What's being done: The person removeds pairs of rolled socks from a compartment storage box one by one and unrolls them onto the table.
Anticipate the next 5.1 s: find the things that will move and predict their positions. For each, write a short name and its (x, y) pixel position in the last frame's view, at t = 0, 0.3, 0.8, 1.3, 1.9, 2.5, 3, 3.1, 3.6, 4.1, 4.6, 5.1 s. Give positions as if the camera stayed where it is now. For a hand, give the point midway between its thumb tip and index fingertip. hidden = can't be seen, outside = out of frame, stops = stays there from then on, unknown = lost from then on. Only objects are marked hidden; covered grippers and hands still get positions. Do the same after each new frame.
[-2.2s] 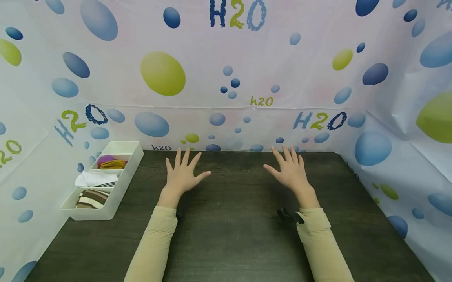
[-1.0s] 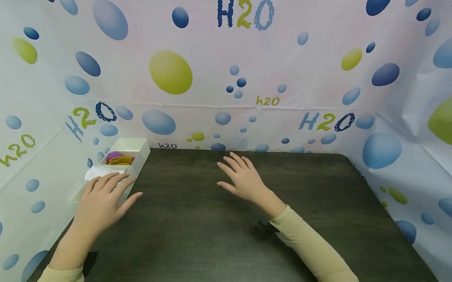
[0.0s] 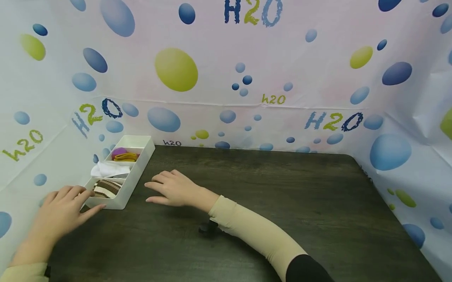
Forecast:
brown striped sock: (107, 188) (107, 188) (107, 188) (104, 188) (102, 189) (103, 188) (98, 183) (97, 182) (106, 179) (126, 176) (161, 176) (195, 176)
right hand: (146, 195) (132, 191) (116, 190) (113, 190) (110, 194) (112, 192) (109, 185) (110, 184) (121, 176) (140, 173) (174, 176) (205, 174)

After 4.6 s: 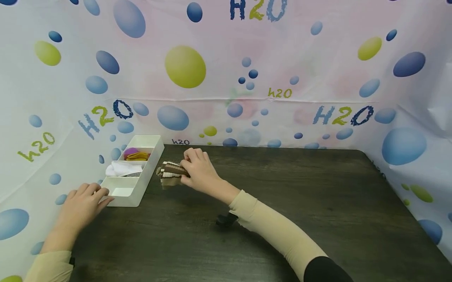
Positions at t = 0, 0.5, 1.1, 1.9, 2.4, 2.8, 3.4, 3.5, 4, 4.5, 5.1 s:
brown striped sock: (171, 172) (203, 172) (231, 170) (253, 177) (254, 186) (256, 189) (266, 194) (267, 195) (271, 201) (269, 204) (274, 206)
left hand: (107, 198) (111, 198) (118, 193) (186, 168) (244, 179) (255, 189) (257, 194) (258, 194) (265, 199) (260, 212) (260, 213)
right hand: (183, 173) (213, 171) (241, 169) (262, 175) (262, 185) (264, 193) (270, 188) (270, 188) (269, 193) (269, 197) (272, 197)

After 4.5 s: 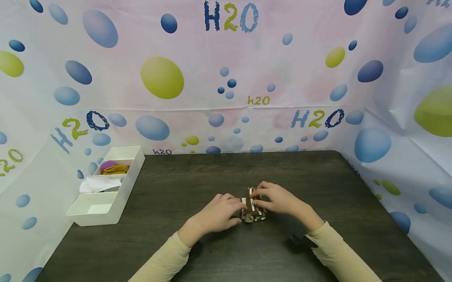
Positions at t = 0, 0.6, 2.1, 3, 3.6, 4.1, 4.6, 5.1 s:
left hand: (244, 217) (244, 219) (260, 236) (257, 243) (254, 252) (252, 255) (251, 255) (247, 259)
right hand: (252, 201) (256, 201) (250, 187) (246, 176) (243, 176) (240, 173) (236, 169) (238, 163)

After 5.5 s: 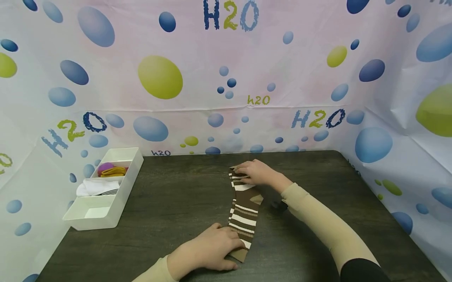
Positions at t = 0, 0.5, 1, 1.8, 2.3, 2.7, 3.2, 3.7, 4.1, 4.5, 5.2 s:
brown striped sock: (245, 208) (233, 201) (228, 191) (250, 188) (263, 193) (268, 194) (269, 197) (274, 197) (292, 195) (310, 199) (334, 197)
left hand: (241, 259) (218, 246) (204, 217) (223, 179) (244, 175) (254, 175) (262, 180) (268, 181) unknown
right hand: (237, 177) (240, 178) (256, 178) (282, 201) (291, 224) (291, 236) (288, 242) (294, 243) (315, 243) (334, 241) (361, 239)

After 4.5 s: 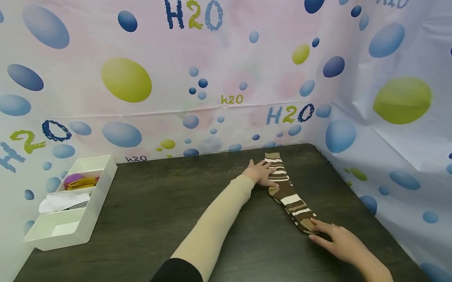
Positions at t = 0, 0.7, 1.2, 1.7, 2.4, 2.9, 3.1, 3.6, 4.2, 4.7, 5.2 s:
brown striped sock: (286, 193) (311, 186) (318, 181) (318, 178) (319, 175) (320, 175) (319, 173) (320, 171) (305, 178) (301, 182) (298, 184)
right hand: (308, 230) (333, 226) (336, 219) (336, 216) (336, 215) (337, 213) (339, 211) (339, 210) (320, 215) (312, 223) (298, 210)

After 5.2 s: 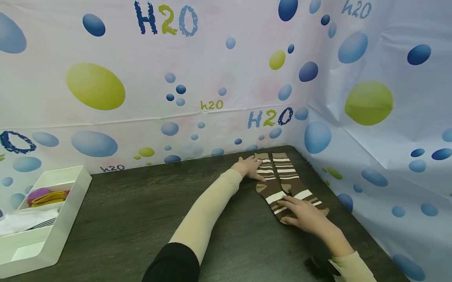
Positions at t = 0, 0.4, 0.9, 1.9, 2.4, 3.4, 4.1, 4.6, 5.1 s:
right hand: (280, 212) (281, 219) (281, 211) (256, 183) (229, 183) (184, 195) (148, 206) (111, 219) (82, 230)

